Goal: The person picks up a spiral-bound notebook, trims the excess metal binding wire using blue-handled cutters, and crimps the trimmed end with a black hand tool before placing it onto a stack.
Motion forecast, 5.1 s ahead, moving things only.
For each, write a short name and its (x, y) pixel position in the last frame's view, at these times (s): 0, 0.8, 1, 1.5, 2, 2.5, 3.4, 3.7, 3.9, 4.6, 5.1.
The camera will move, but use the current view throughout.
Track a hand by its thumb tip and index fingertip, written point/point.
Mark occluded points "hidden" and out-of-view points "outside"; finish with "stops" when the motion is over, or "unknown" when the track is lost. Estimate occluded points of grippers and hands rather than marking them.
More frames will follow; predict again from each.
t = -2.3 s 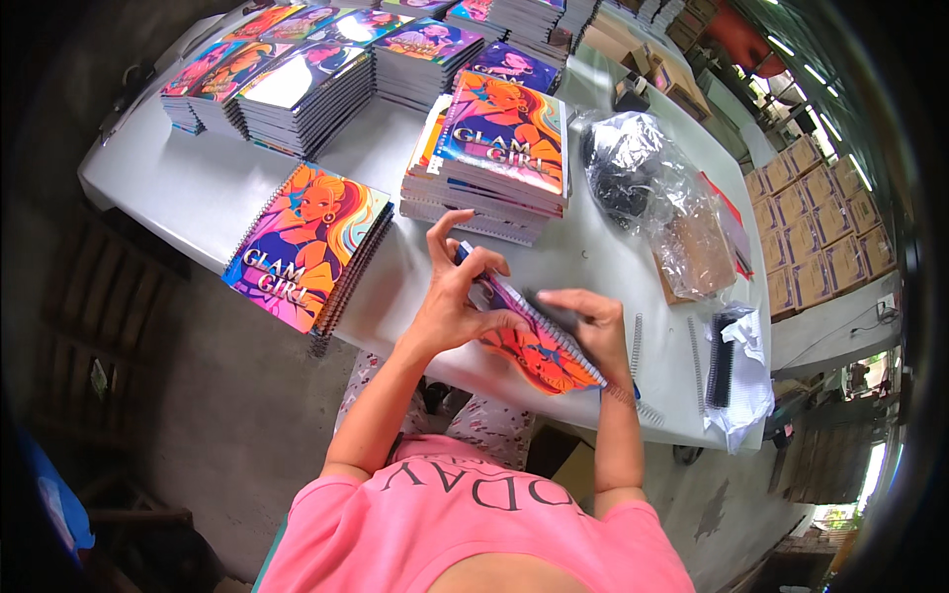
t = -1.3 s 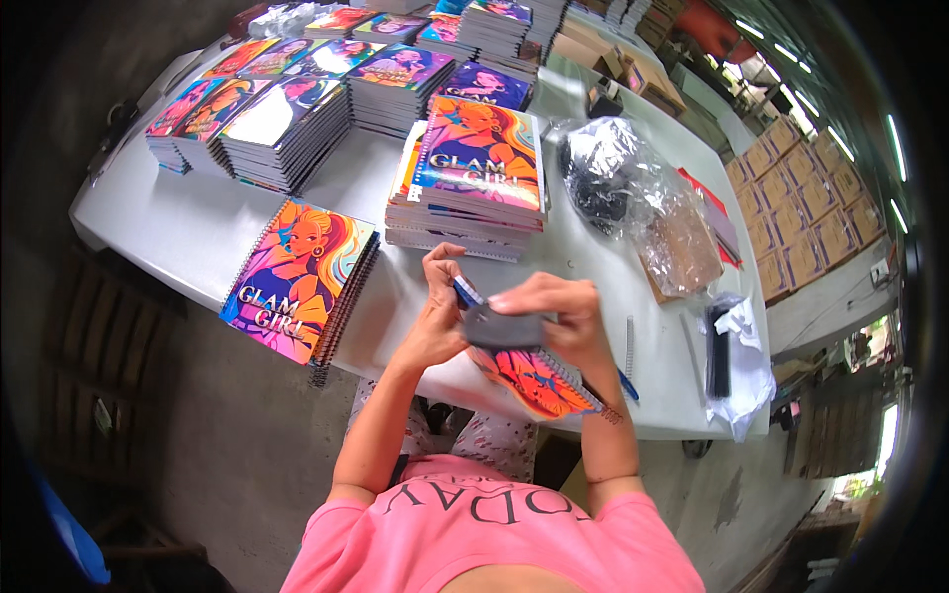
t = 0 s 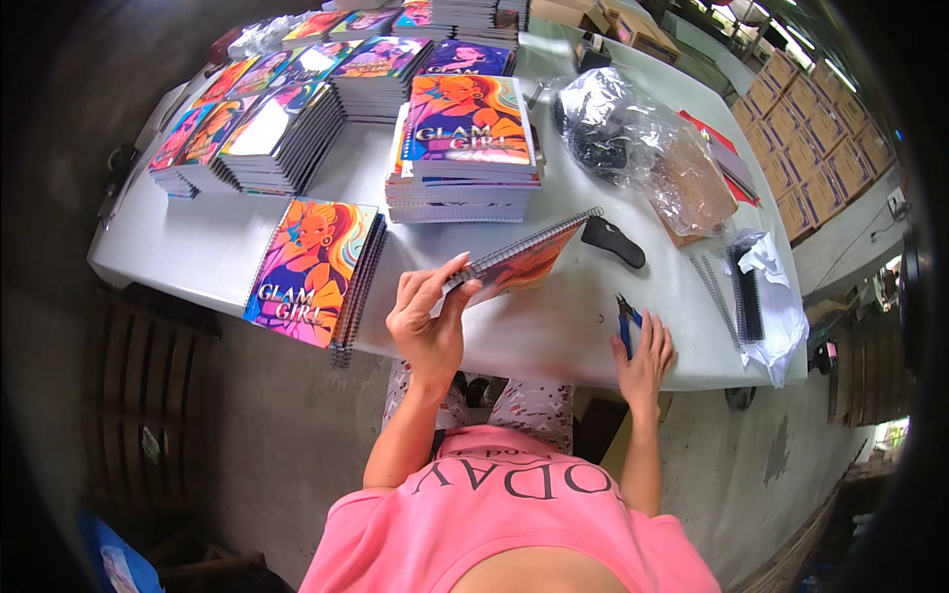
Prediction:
Glam Girl spiral notebook: (519, 262) (534, 268) (518, 263) (399, 356) (316, 255) (320, 265) (312, 268) stops
Glam Girl spiral notebook: (469, 122) (469, 122) (469, 122) (469, 122) (469, 122) (469, 122) (489, 113) (516, 102) (510, 89) (551, 234) (510, 281)
blue-handled cutters: (627, 322) (533, 348) (527, 350) (623, 318) stops
left hand: (467, 284)/(455, 255) (490, 303)/(502, 269) (470, 295)/(469, 267) (339, 369)/(342, 340) (217, 315)/(216, 300) (264, 300)/(261, 289) (500, 156)/(442, 128) (477, 136)/(436, 127) (464, 120)/(427, 107) (479, 254)/(469, 230) (481, 313)/(454, 271)
right hand: (616, 339)/(644, 312) (532, 366)/(524, 321) (541, 364)/(527, 324) (540, 335)/(573, 250) (349, 221)/(367, 196) (356, 246)/(402, 184) (528, 131)/(552, 125) (552, 117)/(561, 113) (550, 110)/(558, 105) (643, 276)/(682, 230) (558, 316)/(575, 285)

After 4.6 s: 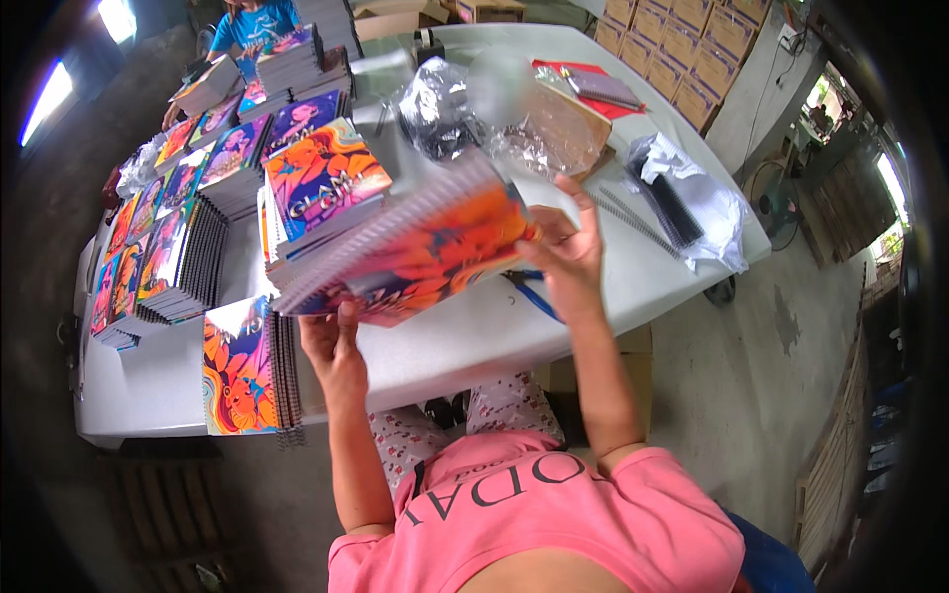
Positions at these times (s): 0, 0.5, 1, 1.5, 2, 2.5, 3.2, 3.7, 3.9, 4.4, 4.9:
Glam Girl spiral notebook: (415, 252) (420, 303) (391, 320) (393, 319) (401, 319) (399, 312) (402, 312) (400, 312) (396, 312) (392, 315) (386, 315)
black flat hand tool: (489, 222) (489, 222) (489, 222) (489, 222) (489, 222) (489, 222) (489, 222) (489, 222) (496, 217) (513, 268) (536, 283)
black spiral binding coil: (629, 222) (629, 222) (629, 222) (674, 127) (499, 276) (488, 295) (480, 301) (522, 314) (515, 317) (509, 323) (501, 325)
left hand: (354, 302)/(338, 284) (401, 346)/(361, 319) (440, 309)/(437, 295) (448, 318)/(452, 292) (489, 314)/(455, 280) (489, 300)/(455, 276) (470, 307)/(443, 284) (471, 307)/(438, 294) (466, 318)/(437, 301) (476, 314)/(430, 310) (474, 314)/(427, 310)
right hand: (512, 251)/(541, 184) (475, 317)/(478, 280) (531, 280)/(528, 239) (670, 148)/(675, 133) (518, 284)/(503, 267) (506, 288)/(488, 285) (486, 310)/(488, 284) (507, 273)/(492, 271) (529, 226)/(511, 211) (490, 289)/(492, 278) (506, 287)/(496, 289)

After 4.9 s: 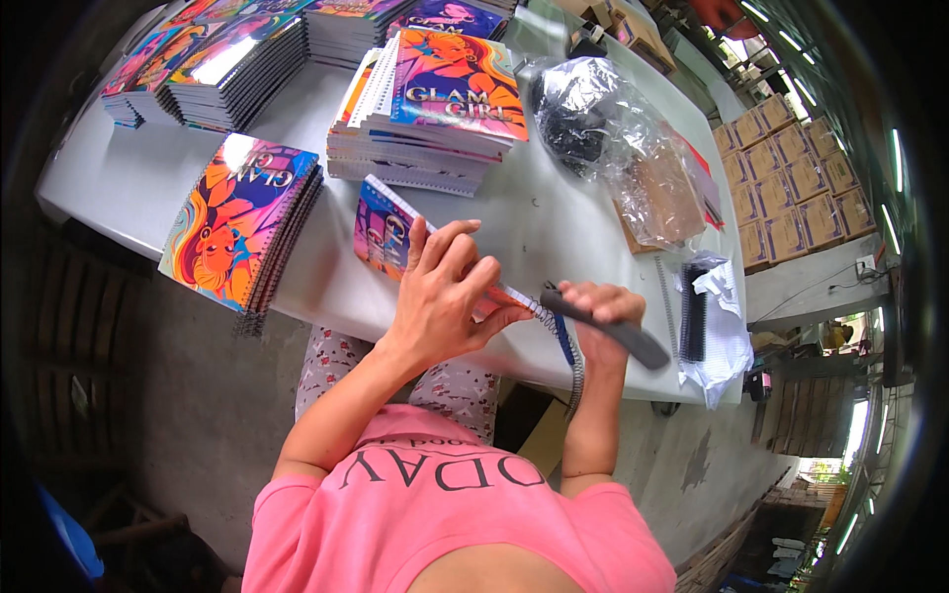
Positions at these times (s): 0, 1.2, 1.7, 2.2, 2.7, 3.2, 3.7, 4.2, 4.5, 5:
Glam Girl spiral notebook: (433, 255) (470, 272) (482, 273) (481, 279) (485, 274) (497, 231) (495, 233) (457, 243) (420, 257) (208, 208)
black flat hand tool: (605, 325) (512, 249) (524, 215) (516, 238) (563, 197) (603, 242) stops
blue-handled cutters: (565, 339) (565, 339) (565, 339) (565, 339) (565, 339) (581, 307) (495, 321) (548, 323) (581, 326) (581, 326)
black spiral binding coil: (568, 348) (547, 312) (525, 285) (505, 280) (493, 261) (508, 224) (509, 219) (459, 195) (419, 192) (158, 192)
left hand: (525, 312)/(485, 280) (480, 281)/(448, 239) (478, 266)/(433, 211) (467, 258)/(407, 189) (437, 226)/(406, 208) (457, 264)/(459, 230) (440, 277)/(464, 233) (386, 224)/(348, 180) (277, 249)/(275, 219) (147, 261)/(131, 253)
right hand: (571, 308)/(561, 303) (525, 251)/(514, 236) (508, 241)/(502, 214) (488, 233)/(471, 208) (565, 224)/(564, 196) (558, 321)/(580, 296) (470, 342)/(475, 296) (536, 331)/(551, 300) (553, 290)/(577, 258) (294, 140)/(302, 107)

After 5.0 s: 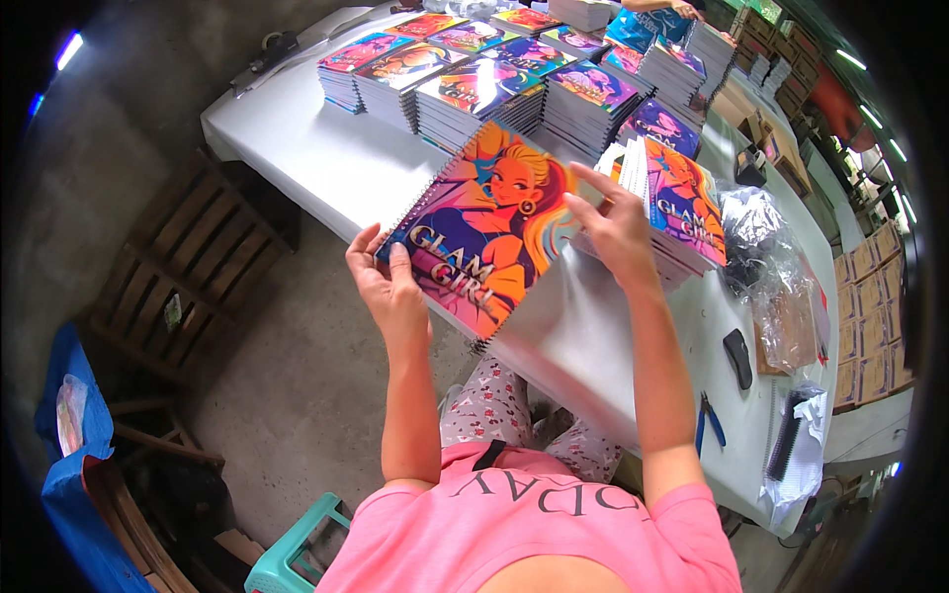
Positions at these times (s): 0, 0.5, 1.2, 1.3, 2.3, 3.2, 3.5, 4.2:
Glam Girl spiral notebook: (684, 200) (684, 200) (676, 198) (673, 201) (689, 188) (626, 347) (610, 360) (637, 348)
black spiral binding coil: (430, 190) (447, 205) stops
left hand: (397, 244)/(379, 227) (422, 252)/(421, 244) (676, 224)/(629, 176) (682, 227)/(631, 181) (679, 224)/(635, 177) (600, 351)/(595, 317) (590, 360)/(591, 300) (670, 379)/(689, 362)
right hand: (573, 210)/(578, 183) (539, 222)/(544, 199) (710, 209)/(696, 230) (697, 213)/(691, 232) (716, 213)/(726, 213) (664, 390)/(680, 365) (646, 395)/(669, 376) (767, 402)/(782, 399)

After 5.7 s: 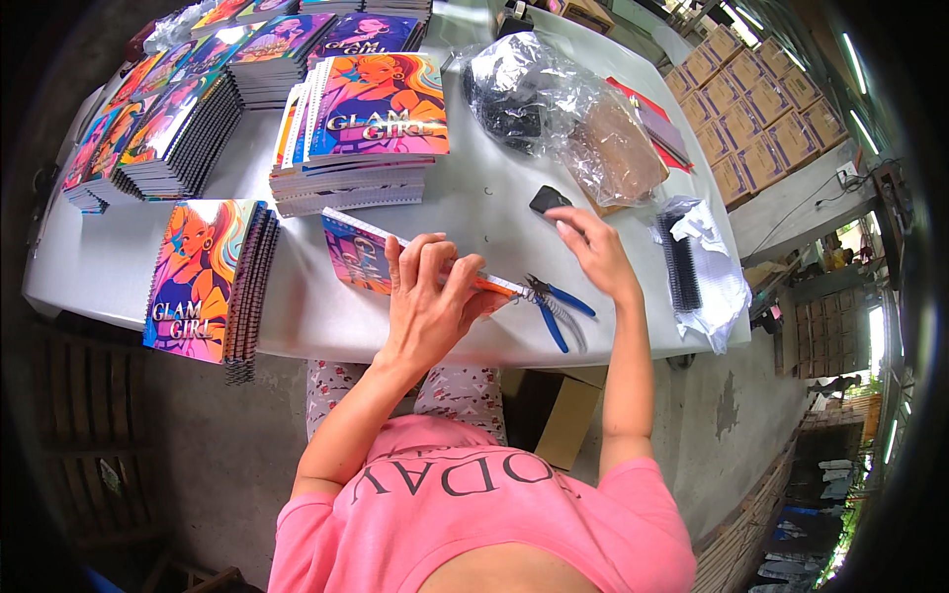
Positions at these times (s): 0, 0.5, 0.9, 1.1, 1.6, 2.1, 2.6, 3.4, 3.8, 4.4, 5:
Glam Girl spiral notebook: (415, 267) (408, 270) (404, 267) (405, 265) (413, 287) (446, 295) (424, 293) (429, 298) (432, 295) (468, 252) (475, 244)
black flat hand tool: (555, 205) (541, 316) (572, 319) (560, 297) (528, 301) (473, 288) (422, 245) (363, 266) (440, 207) (616, 251) (616, 251)
blue-handled cutters: (555, 305) (555, 305) (555, 305) (555, 305) (555, 305) (555, 305) (555, 305) (555, 305) (555, 305) (540, 299) (510, 336)
black spiral binding coil: (564, 322) (537, 338) (554, 337) (556, 330) (549, 326) (544, 340) (512, 329) (472, 315) (454, 296) (489, 249) (483, 237)
left hand: (490, 299)/(479, 262) (493, 321)/(468, 289) (494, 317)/(465, 288) (492, 317)/(466, 255) (437, 289)/(387, 252) (450, 296)/(398, 264) (404, 278)/(356, 216) (397, 295)/(344, 207) (372, 253)/(345, 227) (397, 283)/(392, 259) (440, 280)/(435, 250)
right hand: (560, 233)/(555, 219) (531, 313)/(521, 307) (559, 301)/(558, 307) (540, 288)/(540, 281) (509, 282)/(501, 271) (492, 264)/(469, 265) (445, 255)/(433, 239) (411, 244)/(392, 230) (467, 216)/(460, 202) (537, 317)/(567, 289) (490, 356)/(502, 304)

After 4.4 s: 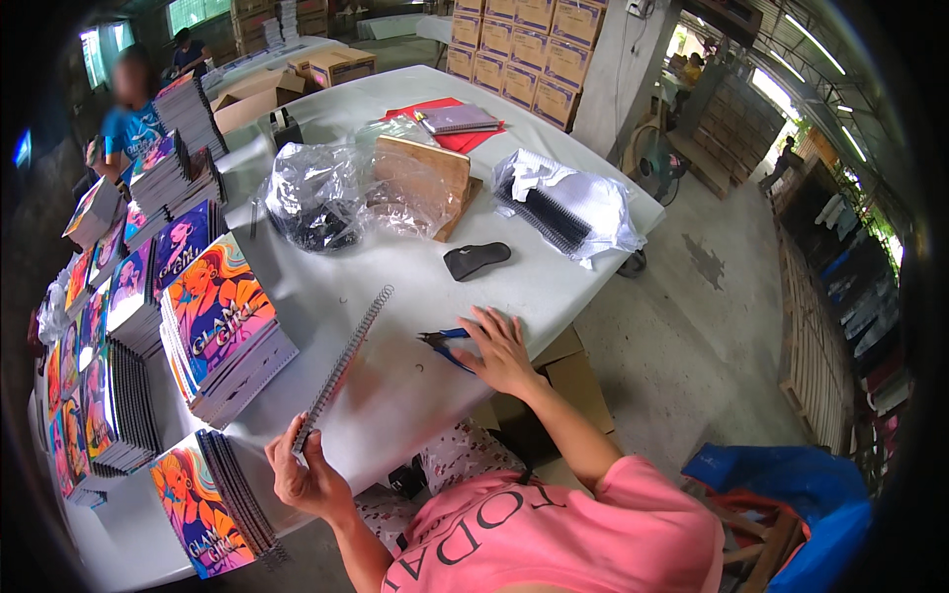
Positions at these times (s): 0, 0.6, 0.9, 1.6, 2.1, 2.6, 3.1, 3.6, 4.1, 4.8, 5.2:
Glam Girl spiral notebook: (341, 371) (330, 370) (333, 369) (304, 423) (161, 519) (204, 522) (209, 501) (204, 503) stops
Glam Girl unbound notebook: (220, 308) (220, 308) (220, 308) (220, 308) (220, 308) (220, 308) (220, 308) (220, 308) (231, 284) (223, 274) (302, 291)
blue-handled cutters: (446, 344) (367, 446) (349, 456) (461, 334) (481, 331) stops
black spiral binding coil: (346, 363) (343, 348) (344, 347) (284, 374) (128, 510) (240, 517) (260, 487) (255, 492) (229, 494) stops
left hand: (312, 430)/(294, 417) (332, 410)/(303, 398) (329, 424)/(310, 402) (242, 473)/(234, 445) outside (201, 583)/(192, 549) (202, 555)/(194, 551) (195, 563)/(192, 545) (215, 348)/(184, 358) (220, 378)/(198, 364) (248, 409)/(240, 392)
right hand: (454, 359)/(463, 318) (402, 438)/(375, 400) (387, 459)/(356, 427) (461, 341)/(463, 306) (151, 410)/(142, 358) (198, 571)/(180, 564) (193, 424)/(183, 413) (187, 442)/(175, 421) (246, 265)/(261, 277) (276, 296)/(276, 260) (371, 286)/(375, 269)

